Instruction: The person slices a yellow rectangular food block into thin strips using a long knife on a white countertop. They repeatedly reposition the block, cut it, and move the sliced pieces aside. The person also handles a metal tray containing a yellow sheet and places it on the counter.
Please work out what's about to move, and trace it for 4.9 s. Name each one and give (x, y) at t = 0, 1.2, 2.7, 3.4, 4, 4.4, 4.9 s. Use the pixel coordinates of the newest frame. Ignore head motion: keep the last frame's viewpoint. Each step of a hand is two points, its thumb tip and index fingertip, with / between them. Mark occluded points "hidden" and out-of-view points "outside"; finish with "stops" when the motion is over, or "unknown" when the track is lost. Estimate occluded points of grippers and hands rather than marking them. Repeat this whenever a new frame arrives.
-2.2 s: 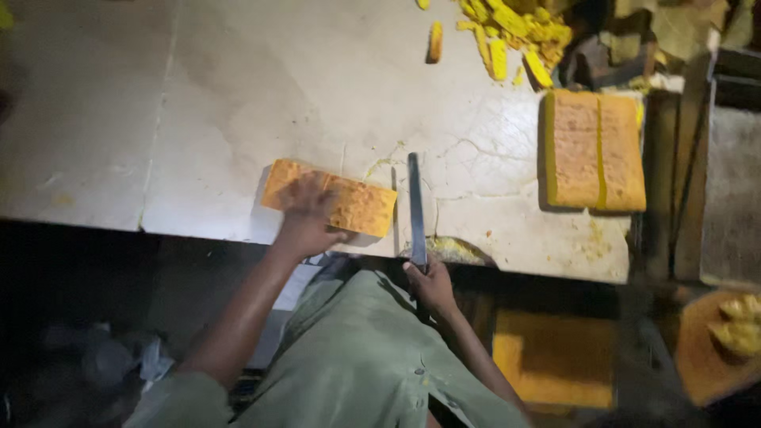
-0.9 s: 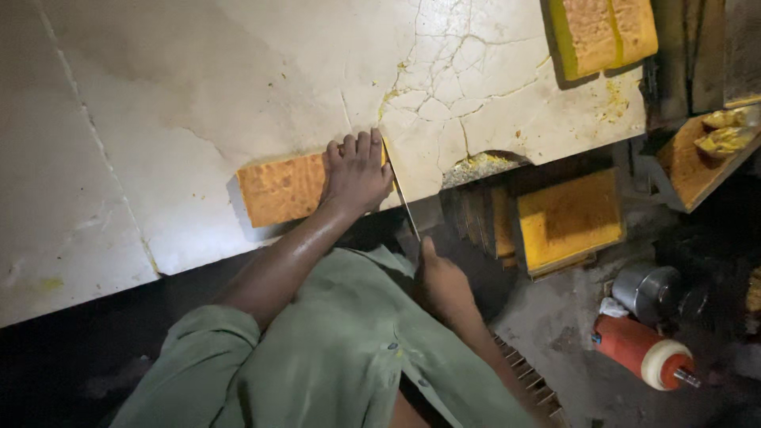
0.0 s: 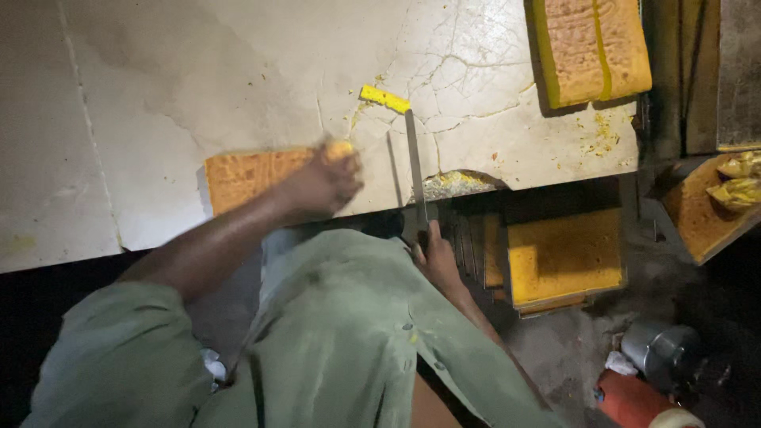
long knife with dark handle: (417, 184) (274, 75) (361, 88) (410, 119) (363, 172) (361, 156) (357, 140)
yellow cake block with browned top: (281, 181) (258, 117) outside (281, 136) (284, 171) stops
yellow cake end strip: (385, 99) (372, 93) (387, 91) outside stops
left hand: (343, 199)/(358, 178) (251, 171)/(268, 145) (216, 31)/outside (331, 159)/(315, 95) (341, 169)/(334, 129) (353, 159)/(341, 125) (348, 157)/(339, 119)
right hand: (414, 243)/(429, 221) (271, 154)/(291, 125) (398, 98)/(393, 108) (402, 188)/(412, 172) (372, 237)/(378, 215) (373, 222)/(383, 193) (356, 207)/(371, 174)

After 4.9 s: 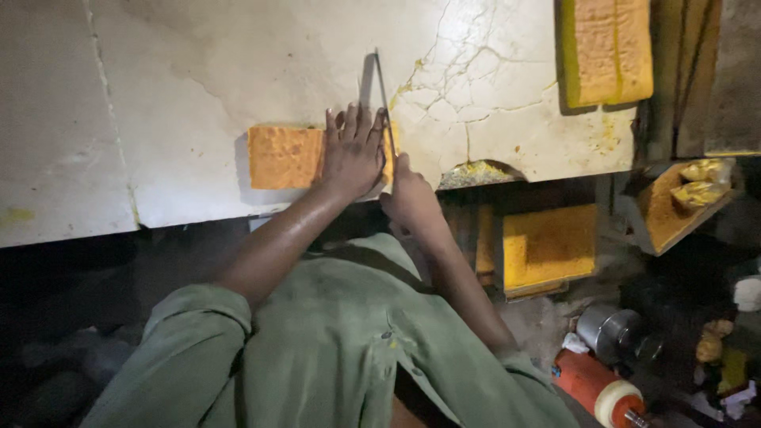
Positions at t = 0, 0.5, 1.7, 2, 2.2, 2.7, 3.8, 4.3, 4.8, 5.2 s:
long knife with dark handle: (390, 131) (387, 160) (378, 174) (369, 125) (386, 201) (366, 144) (362, 137) (361, 164) (362, 200) (346, 143)
left hand: (383, 148)/(379, 108) (382, 152)/(372, 112) (374, 152)/(362, 112) (368, 149)/(359, 110) (369, 152)/(359, 114) (363, 148)/(353, 109) (354, 149)/(342, 108) (351, 153)/(337, 114) (345, 154)/(334, 114) (341, 149)/(328, 111)
right hand: (384, 199)/(401, 166) (381, 230)/(401, 195) (378, 239)/(396, 203) (369, 205)/(386, 169) (374, 252)/(393, 222) (357, 219)/(378, 184) (350, 208)/(371, 172) (358, 238)/(377, 194) (349, 264)/(374, 222) (341, 218)/(364, 177)

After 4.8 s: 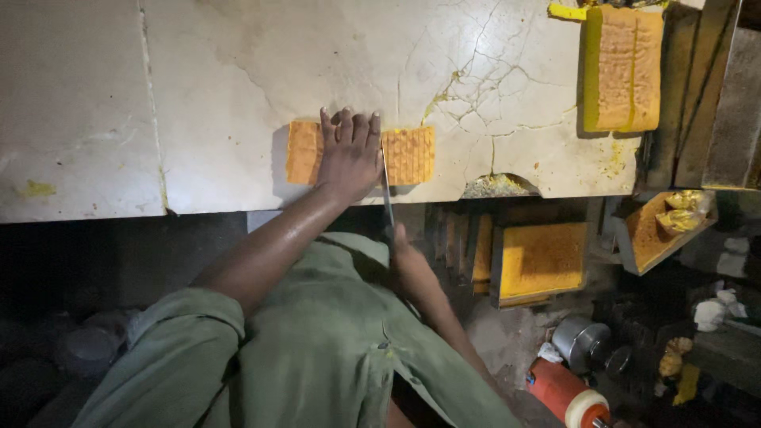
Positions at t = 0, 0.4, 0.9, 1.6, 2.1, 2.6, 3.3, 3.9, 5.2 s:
long knife with dark handle: (388, 202) (380, 144) (376, 128) (367, 125) (367, 150) (364, 193) (356, 185) (348, 188) (339, 196)
left hand: (378, 155)/(372, 115) (374, 150)/(368, 112) (367, 148)/(362, 110) (364, 149)/(356, 109) (361, 145)/(352, 105) (356, 153)/(347, 113) (350, 155)/(342, 115) (342, 157)/(336, 115) (331, 156)/(323, 113)
right hand: (371, 265)/(397, 225) (367, 219)/(393, 180) (361, 200)/(381, 172) (354, 203)/(378, 174) (351, 219)/(377, 176) (357, 264)/(376, 219) (343, 257)/(368, 215) (334, 260)/(356, 217) (322, 273)/(351, 226)

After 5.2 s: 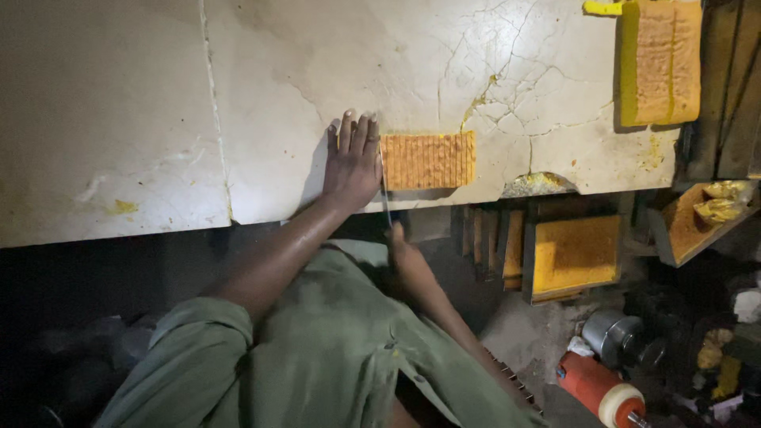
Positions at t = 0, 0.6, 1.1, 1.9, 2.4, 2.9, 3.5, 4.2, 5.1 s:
long knife with dark handle: (385, 199) (381, 200) (381, 197) (373, 201) (370, 204) (356, 135) (355, 135) (340, 158) (491, 108)
yellow cake end strip: hidden hidden hidden hidden hidden hidden hidden (328, 130) (470, 10)
left hand: (378, 162)/(371, 122) (372, 160)/(367, 121) (368, 159)/(361, 117) (364, 157)/(355, 115) (357, 156)/(351, 116) (351, 157)/(345, 118) (342, 152)/(333, 114) (330, 147)/(310, 109) (437, 106)/(444, 53)
right hand: (373, 273)/(397, 227) (372, 271)/(387, 227) (376, 252)/(389, 216) (369, 259)/(379, 225) (359, 263)/(377, 211) (349, 213)/(367, 174) (341, 204)/(364, 169) (333, 231)/(352, 198) (495, 168)/(497, 155)

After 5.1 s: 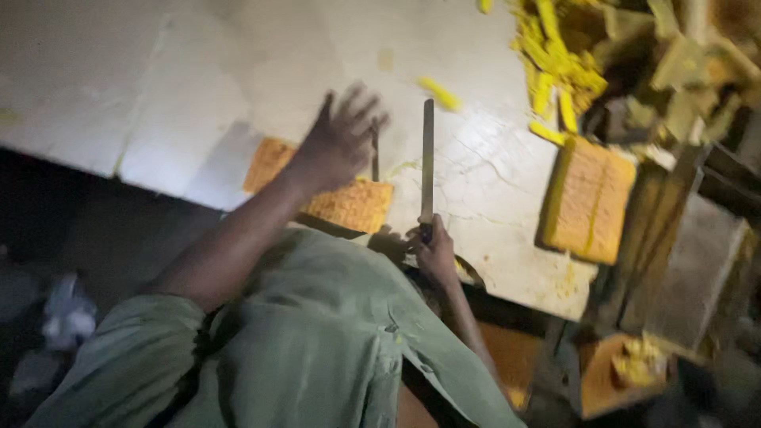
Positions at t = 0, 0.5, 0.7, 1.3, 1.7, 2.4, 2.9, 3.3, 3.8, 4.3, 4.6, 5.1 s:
long knife with dark handle: (427, 181) (385, 141) (339, 64) outside outside (409, 282) (492, 324) (554, 277) (579, 271) (509, 192) (429, 221) (377, 238)
yellow cake block with browned top: (319, 187) (293, 158) (228, 68) outside outside hidden hidden hidden hidden hidden hidden hidden
yellow cake block with browned top: (573, 196) (573, 196) (573, 196) (573, 196) (573, 196) (573, 196) (573, 196) (571, 203) (548, 222) (434, 199) (340, 185) (308, 189)
yellow cake end strip: (439, 94) (516, 103) (516, 103) (516, 103) (516, 103) (516, 103) (516, 103) (516, 103) (516, 103) (516, 103) (516, 103) hidden
left hand: (363, 152)/(378, 106) (257, 185)/(239, 136) (196, 107)/(171, 51) outside outside (320, 226)/(333, 191) (465, 233)/(487, 218) (566, 160)/(573, 147) (540, 188)/(547, 159) (401, 163)/(398, 124) (323, 190)/(310, 139) (347, 235)/(374, 184)
right hand: (414, 237)/(420, 226) (372, 188)/(377, 176) (324, 117)/(327, 100) outside (221, 18)/outside (395, 329)/(397, 325) (461, 345)/(469, 352) (521, 299)/(526, 301) (538, 293)/(550, 286) (476, 251)/(485, 227) (410, 261)/(408, 254) (346, 290)/(373, 271)

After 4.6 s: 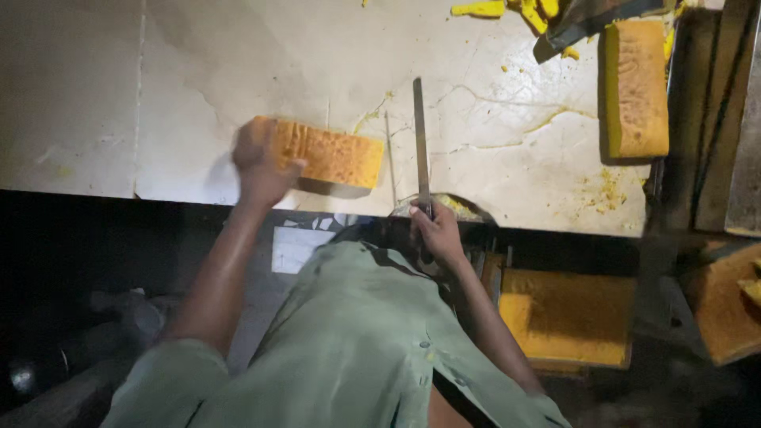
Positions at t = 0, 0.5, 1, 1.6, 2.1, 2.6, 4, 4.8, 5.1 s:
long knife with dark handle: (422, 166) (372, 198) (351, 153) (375, 192) (358, 194) (351, 221) (342, 195) (336, 155) (335, 221)
yellow cake block with browned top: (316, 153) (285, 164) (278, 172) (274, 171) (276, 173) (279, 171) stops
left hand: (304, 164)/(276, 119) (337, 199)/(344, 142) (344, 181)/(343, 144) (343, 209)/(352, 190) (333, 173)/(333, 141) (343, 175)/(339, 139) (332, 170)/(327, 134) (326, 166)/(319, 129) (323, 169)/(317, 133)
right hand: (413, 212)/(412, 207) (355, 255)/(377, 230) (351, 216)/(364, 192) (355, 251)/(366, 241) (361, 255)/(373, 225) (333, 274)/(356, 235) (332, 258)/(353, 218) (320, 222)/(344, 191) (306, 277)/(342, 234)

